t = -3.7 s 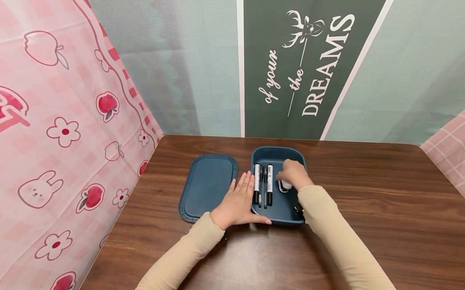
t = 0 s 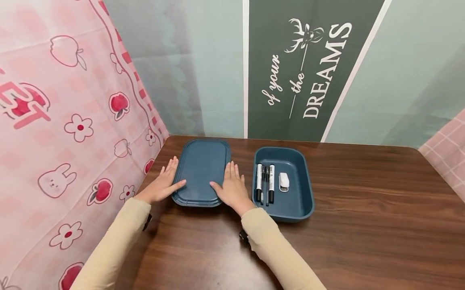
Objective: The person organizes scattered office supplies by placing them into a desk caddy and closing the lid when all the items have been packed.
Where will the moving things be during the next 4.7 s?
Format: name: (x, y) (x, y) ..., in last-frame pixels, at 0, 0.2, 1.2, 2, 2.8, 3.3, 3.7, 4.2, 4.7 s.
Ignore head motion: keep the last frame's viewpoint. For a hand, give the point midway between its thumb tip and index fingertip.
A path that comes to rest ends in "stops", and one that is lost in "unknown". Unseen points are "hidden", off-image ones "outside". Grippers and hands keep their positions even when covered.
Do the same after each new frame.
dark blue plastic lid: (203, 172) (204, 166) (286, 156) (294, 168) (292, 169) (297, 169) (299, 168) (297, 167) (296, 164)
left hand: (185, 171) (185, 164) (262, 152) (272, 173) (269, 180) (273, 183) (275, 183) (277, 185) (271, 176)
right hand: (224, 173) (228, 165) (320, 156) (326, 168) unknown

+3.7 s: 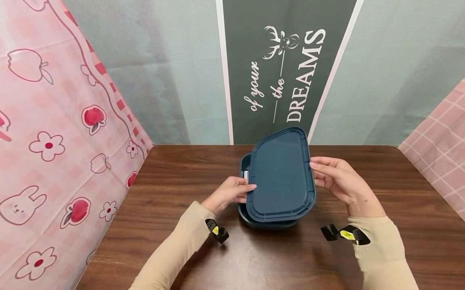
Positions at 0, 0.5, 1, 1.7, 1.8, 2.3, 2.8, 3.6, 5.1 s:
dark blue plastic lid: (281, 175) (279, 174) (278, 170) (274, 177) (274, 177) (272, 176) (275, 171) (285, 163) (277, 169)
left hand: (260, 190) (261, 191) (255, 183) (297, 144) (298, 144) (293, 146) (287, 139) (292, 127) (253, 148)
right hand: (315, 165) (309, 159) (307, 158) (296, 161) (295, 162) (290, 162) (290, 165) unknown

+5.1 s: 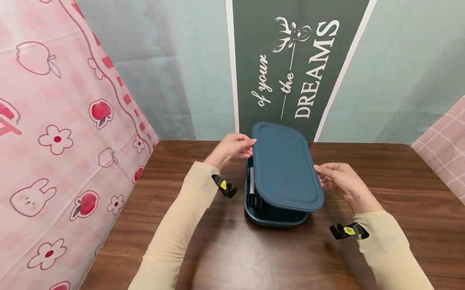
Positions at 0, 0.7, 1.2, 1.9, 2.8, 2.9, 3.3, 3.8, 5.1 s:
dark blue plastic lid: (286, 166) (281, 176) (278, 183) (276, 184) stops
left hand: (261, 144) (255, 162) (254, 169) (253, 171) (252, 172) (252, 173) (253, 172) (252, 173) (268, 158)
right hand: (321, 171) (316, 179) (314, 185) (312, 187) (312, 188) (312, 189) (312, 189) (311, 190) (289, 157)

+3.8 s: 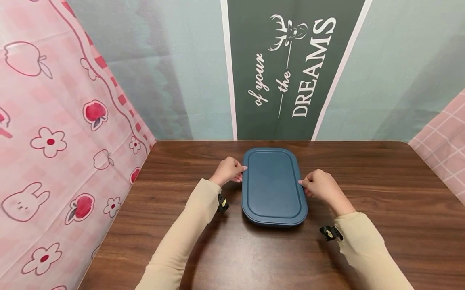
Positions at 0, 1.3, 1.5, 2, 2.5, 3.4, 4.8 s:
left hand: (250, 173) (265, 158) stops
right hand: (309, 190) (286, 156) stops

